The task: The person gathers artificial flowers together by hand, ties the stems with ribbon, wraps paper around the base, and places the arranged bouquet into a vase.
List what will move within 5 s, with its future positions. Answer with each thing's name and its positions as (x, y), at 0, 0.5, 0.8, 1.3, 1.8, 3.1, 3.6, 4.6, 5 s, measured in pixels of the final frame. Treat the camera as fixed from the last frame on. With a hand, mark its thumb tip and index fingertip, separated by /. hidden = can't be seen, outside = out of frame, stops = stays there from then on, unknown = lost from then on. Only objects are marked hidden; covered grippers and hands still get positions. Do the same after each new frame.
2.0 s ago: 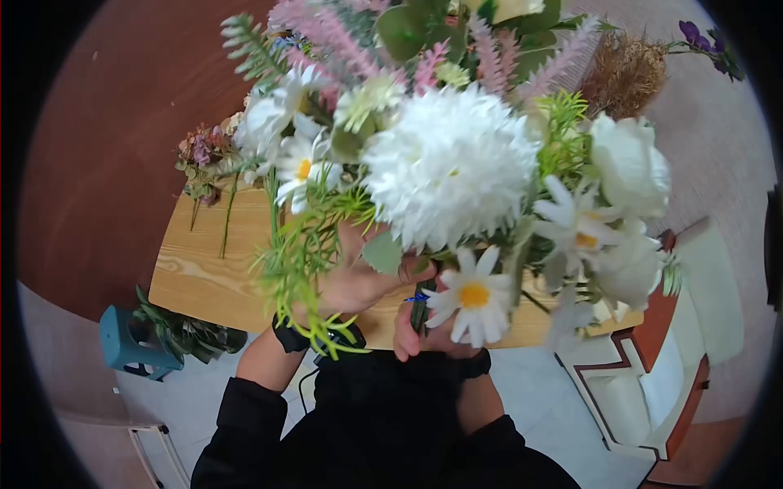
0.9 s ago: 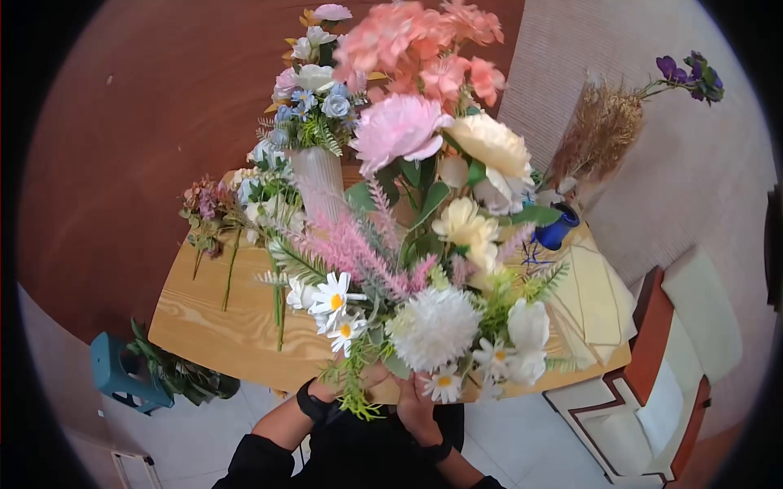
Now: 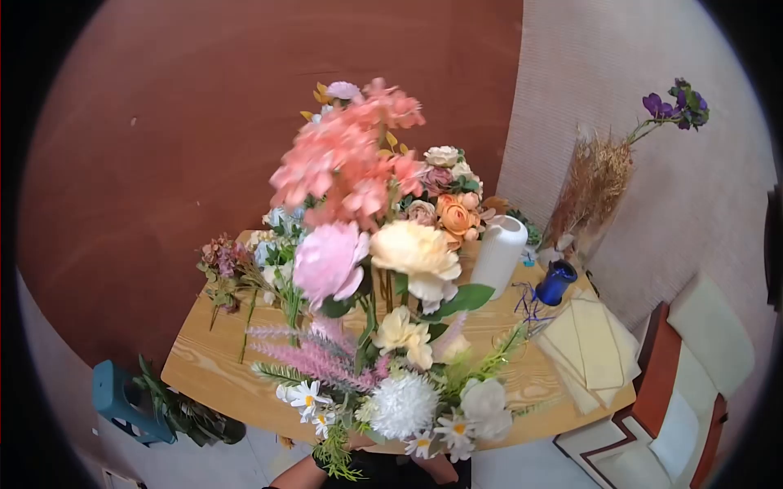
mixed artificial flower bouquet: (385, 306) (421, 314) (444, 317) (395, 302) (408, 294) (425, 293) (452, 312) (413, 303) (412, 292)
left hand: (389, 432)/(393, 413) (387, 426)/(392, 405) (396, 422)/(402, 403) (396, 418)/(403, 403) (394, 427)/(401, 413) (444, 368)/(457, 331) (395, 338)/(404, 258) (358, 371)/(370, 370) (462, 366)/(467, 358)
right hand: (398, 455)/(403, 435) (416, 451)/(421, 431) (414, 445)/(420, 427) (406, 418)/(403, 408) (409, 421)/(407, 414) (407, 435)/(415, 424) (396, 437)/(398, 425) (405, 441)/(410, 422) (431, 420)/(434, 408)

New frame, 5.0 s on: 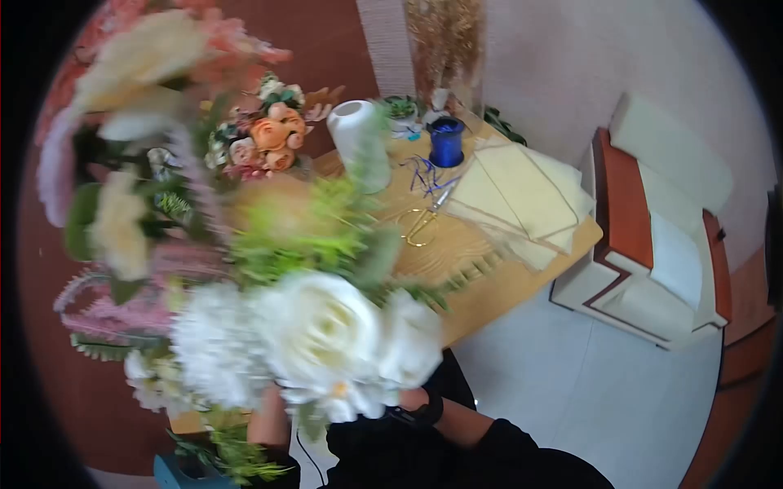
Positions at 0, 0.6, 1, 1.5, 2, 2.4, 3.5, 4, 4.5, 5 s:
mixed artificial flower bouquet: (232, 232) (329, 162) (305, 182) (314, 190) (301, 197) (327, 206) (319, 209) (352, 199) (363, 180) (370, 163)
blue ribbon piece: (429, 180) (429, 180) (435, 182) hidden hidden hidden hidden (279, 333) (307, 325) (343, 336)
left hand: (352, 275)/(358, 264) (442, 188)/(440, 185) (432, 185)/(428, 185) (405, 188)/(402, 187) (407, 176)/(406, 175) (426, 192)/(421, 193) (339, 212)/(342, 203) (276, 325)/(270, 312) (313, 288)/(310, 281) (304, 337)/(305, 330)
right hand: (327, 350)/(321, 335) (430, 240)/(427, 233) (397, 251)/(391, 241) (374, 263)/(368, 248) (371, 280)/(364, 266) (384, 252)/(379, 253) (386, 284)/(379, 279) (376, 311)/(375, 322) (386, 317)/(378, 311) (371, 319)/(362, 304)

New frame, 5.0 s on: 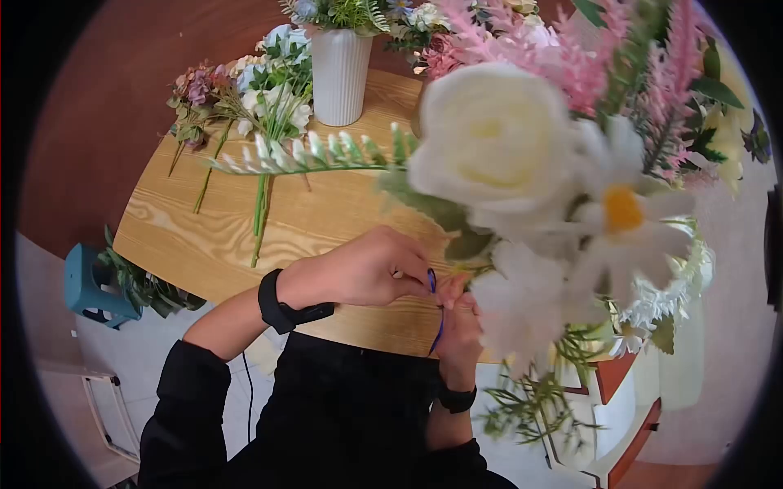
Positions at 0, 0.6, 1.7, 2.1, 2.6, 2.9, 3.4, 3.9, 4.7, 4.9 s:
mixed artificial flower bouquet: (581, 183) (574, 145) (559, 133) (541, 142) (556, 143) (532, 156) (496, 155) (484, 151) (581, 165) (574, 163)
blue ribbon piece: (437, 306) (407, 303) (395, 308) (401, 295) (410, 278) (300, 269) (303, 283) (404, 296) (411, 294) (429, 293)
left hand: (425, 293)/(432, 287) (426, 293)/(432, 286) (337, 311)/(344, 310) (411, 309)/(419, 297) (364, 226)/(383, 247) (292, 187)/(329, 176) (356, 272)/(371, 254) (434, 309)/(421, 324) (366, 293)/(373, 294) (278, 258)/(289, 252)
right hand: (462, 303)/(454, 277) (464, 291)/(461, 287) (454, 284)/(448, 286) (452, 288)/(444, 291) (466, 291)/(448, 294) (470, 283)/(451, 289) (453, 300)/(433, 304) (449, 294)/(430, 298) (482, 291)/(458, 292) (483, 288)/(458, 291)

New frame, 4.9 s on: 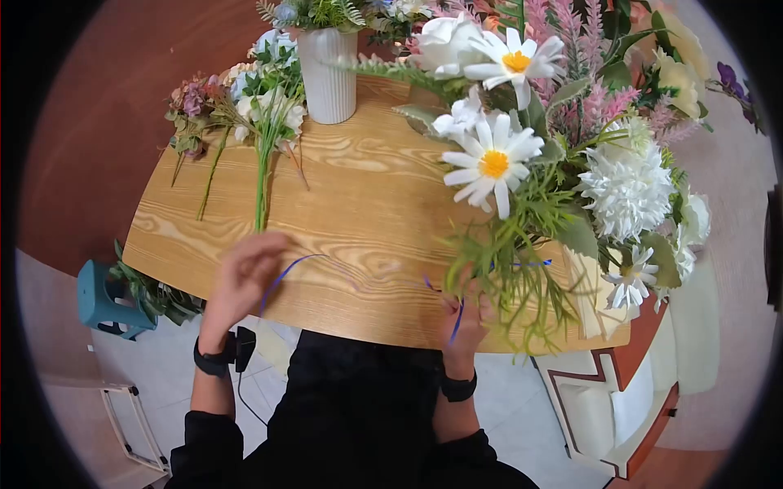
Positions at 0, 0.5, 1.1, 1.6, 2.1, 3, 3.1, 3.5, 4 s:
mixed artificial flower bouquet: (569, 141) (510, 138) (456, 129) (435, 117) (428, 131) (474, 124) (450, 118) (428, 122) (433, 135)
blue ribbon piece: (428, 284) (430, 304) (431, 299) (431, 294) (408, 277) (426, 323) (411, 344) (424, 310) (418, 286)
left hand: (277, 257)/(288, 250) (412, 307)/(419, 298) (357, 242)/(359, 235) (415, 290)/(425, 287) (426, 260)/(426, 260) (380, 261)/(388, 254) (378, 264)/(386, 254) (408, 268)/(400, 275) (402, 276)/(398, 276)
right hand: (483, 276)/(458, 280) (462, 278)/(445, 284) (433, 286)/(413, 296) (430, 285)/(405, 283) (411, 275)/(403, 251) (425, 289)/(407, 287) (416, 298)/(406, 292) (424, 286)/(408, 289) (437, 285)/(413, 298)

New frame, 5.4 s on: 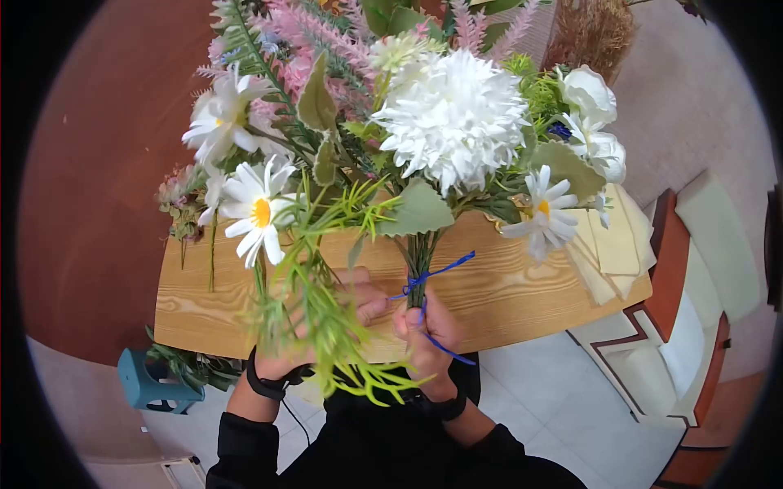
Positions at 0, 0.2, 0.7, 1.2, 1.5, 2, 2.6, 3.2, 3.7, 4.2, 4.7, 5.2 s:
mixed artificial flower bouquet: (410, 128) (433, 127) (444, 125) (407, 136) (408, 131) (449, 138) (452, 133) (388, 128) (317, 182) (407, 159) (392, 152) (394, 161)
blue ribbon piece: (423, 324) (421, 300) (431, 303) (425, 314) (418, 343) (425, 317) (414, 329) (407, 308) (386, 338) (421, 326) (406, 336) (421, 325)
left hand: (370, 312)/(367, 306) (362, 311)/(361, 305) (352, 315)/(352, 307) (411, 342)/(441, 315) (401, 348)/(417, 324) (373, 321)/(374, 332) (393, 349)/(403, 345) (336, 478)/(360, 480) (411, 316)/(411, 314) (381, 307)/(383, 301) (437, 346)/(446, 329) (457, 395)/(465, 361)
right hand: (411, 309)/(409, 274) (419, 307)/(417, 271) (431, 304)/(413, 290) (405, 319)/(411, 297) (417, 312)/(407, 298) (418, 313)/(408, 305) (417, 310)/(403, 298) (395, 309)/(381, 314) (380, 348)/(368, 349) (418, 318)/(405, 315) (393, 308)/(393, 306) (406, 316)/(397, 325)

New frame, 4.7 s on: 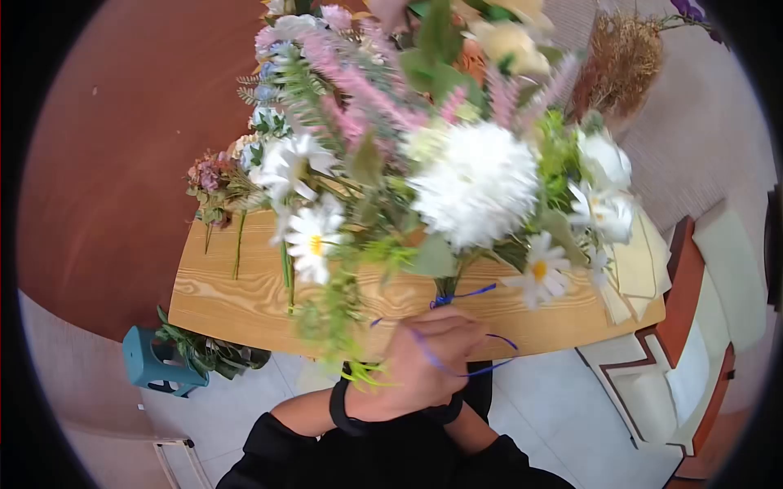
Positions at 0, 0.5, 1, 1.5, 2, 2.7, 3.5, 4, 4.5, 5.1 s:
mixed artificial flower bouquet: (440, 159) (440, 168) (407, 180) (437, 167) (467, 144) (427, 165) (463, 156) (425, 149) (420, 166) (449, 175)
blue ribbon piece: (440, 336) (454, 327) (497, 373) (453, 328) (487, 341) (455, 331) (463, 315) (444, 297) (472, 306) (452, 324)
left hand: (471, 347)/(482, 331) (484, 396)/(495, 364) (414, 281)/(417, 272) (390, 297)/(390, 292) (410, 326)/(416, 336) (396, 310)/(413, 314) (411, 307)/(412, 286) (440, 305)/(452, 315) (393, 303)/(401, 294) (410, 307)/(416, 299)
right hand: (429, 308)/(428, 307) (438, 319)/(427, 327) (445, 339)/(439, 306) (444, 333)/(439, 338) (470, 322)/(457, 319) (442, 334)/(430, 339) (459, 315)/(448, 325) (442, 312)/(436, 305) (434, 333)/(429, 337) (451, 332)/(437, 336)

